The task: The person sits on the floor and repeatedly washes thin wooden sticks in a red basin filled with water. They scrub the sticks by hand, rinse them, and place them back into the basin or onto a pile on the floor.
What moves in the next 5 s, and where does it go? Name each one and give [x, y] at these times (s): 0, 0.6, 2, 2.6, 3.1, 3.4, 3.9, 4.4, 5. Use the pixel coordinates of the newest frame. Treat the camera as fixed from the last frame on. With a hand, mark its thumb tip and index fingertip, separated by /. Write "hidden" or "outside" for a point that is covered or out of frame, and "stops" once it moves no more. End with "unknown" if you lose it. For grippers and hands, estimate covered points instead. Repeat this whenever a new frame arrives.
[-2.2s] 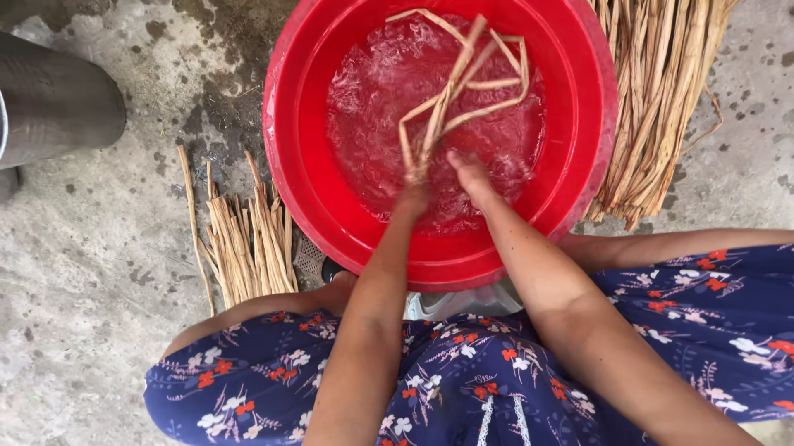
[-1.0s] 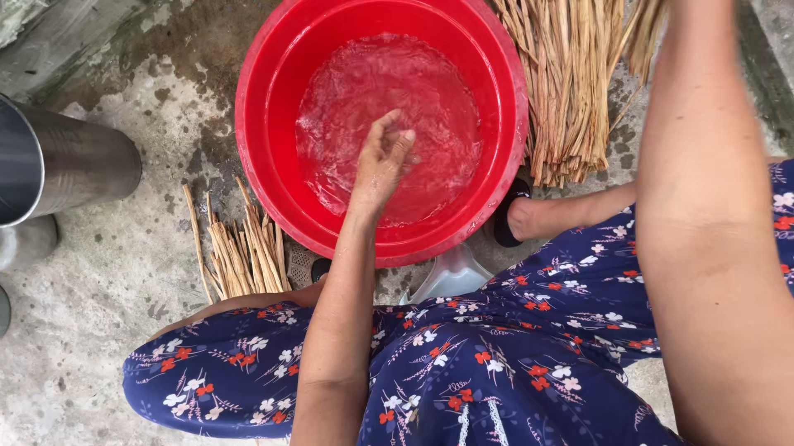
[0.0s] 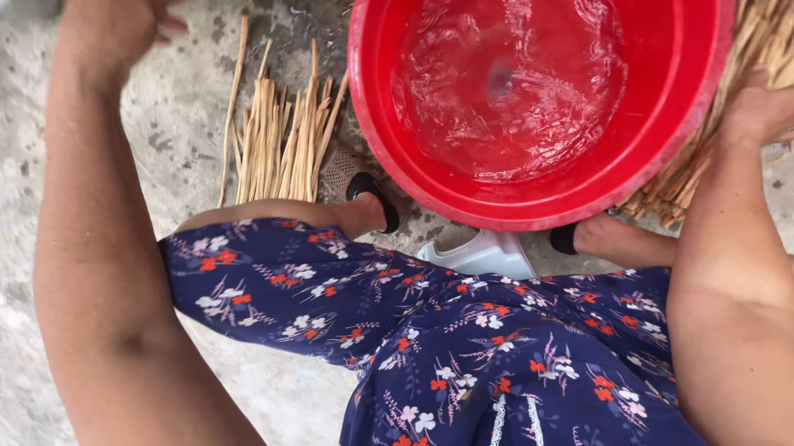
bundle of thin tan sticks: hidden hidden [225, 72] [390, 22] [578, 51] [494, 58] [445, 49] [527, 77] [555, 88]
left hand: [170, 13]/[172, 2] [339, 210]/[340, 200] [347, 92]/[341, 75] [451, 93]/[463, 71] [492, 85]/[488, 58] [503, 126]/[488, 125] [455, 106]/[440, 117] [530, 170]/[520, 165] [525, 177]/[497, 172]
right hand: [759, 56]/[789, 66] [578, 76]/[573, 57] [539, 104]/[536, 95] [491, 117]/[535, 52] [545, 120]/[554, 114] [494, 133]/[485, 137] [562, 102]/[568, 102] [503, 107]/[503, 109] [530, 78]/[524, 83]

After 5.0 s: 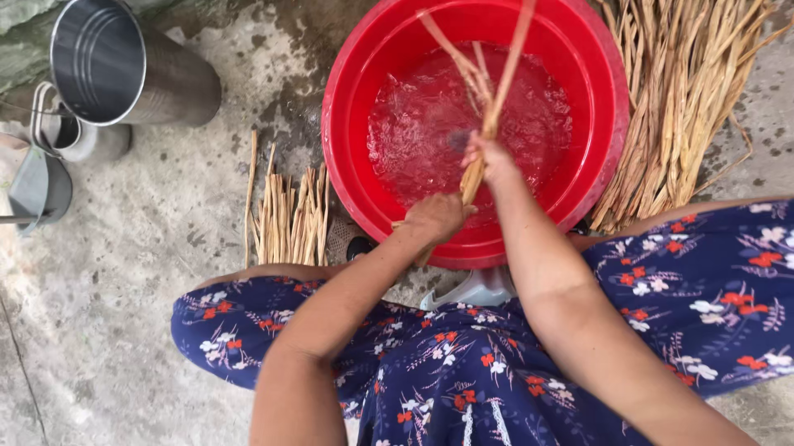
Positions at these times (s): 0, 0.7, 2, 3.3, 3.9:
bundle of thin tan sticks: [488, 134] [433, 124] [461, 165] [476, 159] [456, 106]
left hand: [476, 209]/[456, 209] [434, 173]/[420, 187] [431, 188]/[413, 200] [474, 204]/[464, 204] [446, 172]/[448, 155]
right hand: [470, 130]/[468, 134] [422, 121]/[420, 121] [567, 125]/[538, 129] [473, 119]/[467, 118] [434, 99]/[424, 88]

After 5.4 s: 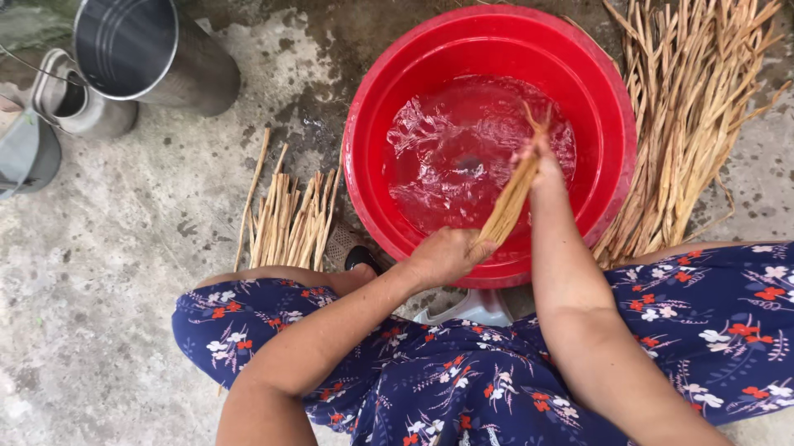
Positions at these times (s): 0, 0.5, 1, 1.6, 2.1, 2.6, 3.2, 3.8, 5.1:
bundle of thin tan sticks: [511, 201] [455, 145] [477, 138] [515, 217] [461, 165] [473, 138] [502, 200] [521, 159] [487, 138]
left hand: [489, 242]/[477, 245] [452, 197]/[444, 206] [448, 200]/[449, 200] [480, 267]/[463, 261] [461, 226]/[444, 233] [448, 205]/[437, 224] [478, 264]/[460, 255] [426, 205]/[420, 173] [481, 72]/[501, 65]
right hand: [539, 125]/[523, 128] [445, 147]/[435, 150] [484, 121]/[463, 118] [551, 148]/[531, 149] [461, 159]/[450, 164] [469, 139]/[455, 148] [510, 144]/[506, 148] [640, 75]/[602, 91] [499, 83]/[501, 62]

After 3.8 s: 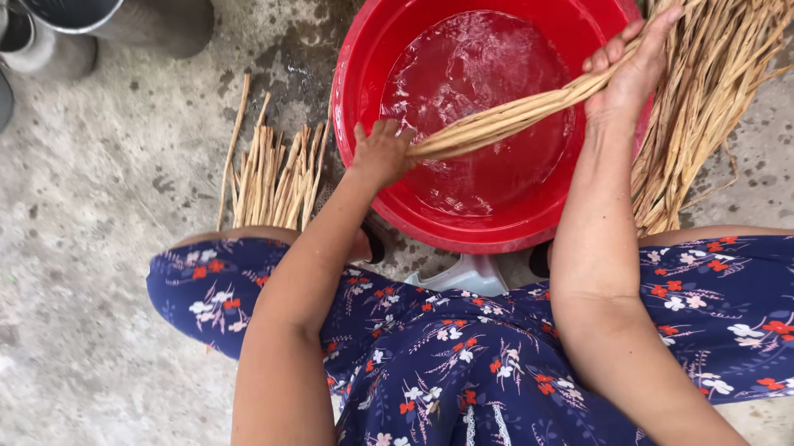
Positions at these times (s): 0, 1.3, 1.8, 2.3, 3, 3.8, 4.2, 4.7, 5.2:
bundle of thin tan sticks: [527, 111] [492, 86] [491, 84] [503, 102] [511, 100] [475, 58] [471, 63] [461, 78] [399, 58]
left hand: [421, 161]/[416, 125] [491, 4]/outside [506, 34]/[517, 75] [522, 86]/[527, 108] [510, 102]/[512, 115] [484, 41]/[497, 61] [432, 11]/[461, 11] [458, 73]/[461, 71] outside/[398, 18]
right hand: [670, 15]/[625, 34] [512, 19]/outside [527, 14]/outside [557, 6]/[529, 3] outside [549, 12]/[494, 1] [461, 44]/[438, 52] [477, 46]/[482, 23] [396, 102]/[412, 56]

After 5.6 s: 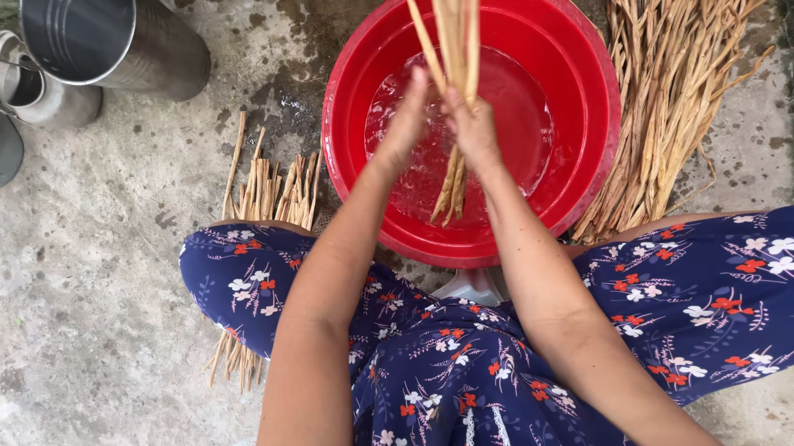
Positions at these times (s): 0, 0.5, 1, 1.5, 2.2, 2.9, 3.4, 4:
bundle of thin tan sticks: [459, 93] [468, 93] [520, 122] [482, 108] [497, 149] [464, 148] [443, 131] [443, 127]
left hand: [418, 71]/[451, 71] [458, 129]/[464, 144] [500, 188]/[499, 174] [456, 181]/[460, 172] [481, 225]/[473, 226] [465, 213]/[470, 240] [416, 183]/[409, 183] [411, 175]/[400, 179]
right hand: [452, 89]/[438, 105] [450, 91]/[446, 71] [543, 46]/[520, 54] [481, 70]/[465, 79] [503, 107]/[494, 107] [458, 122]/[452, 131] [498, 156]/[491, 164] [513, 153]/[535, 153]

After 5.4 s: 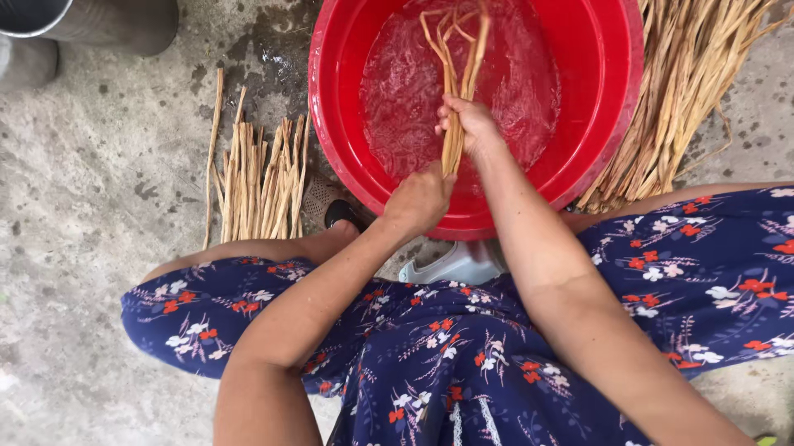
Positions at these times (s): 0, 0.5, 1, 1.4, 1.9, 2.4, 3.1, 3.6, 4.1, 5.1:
bundle of thin tan sticks: [457, 111] [456, 72] [477, 112] [452, 74] [451, 65] [461, 103] [407, 70] hidden hidden hidden
left hand: [451, 178]/[437, 178] [429, 148]/[431, 159] [431, 169]/[419, 158] [418, 154]/[405, 132] [413, 139]/[396, 130] [494, 188]/[479, 191] [428, 141]/[419, 123] [470, 134]/[471, 96] [448, 87]/[453, 54] [255, 220]/[254, 216]
right hand: [442, 90]/[436, 93] [463, 64]/[436, 70] [561, 72]/[536, 78] [440, 126]/[442, 122] [524, 114]/[534, 131] [460, 128]/[456, 129] [415, 87]/[402, 85] unknown

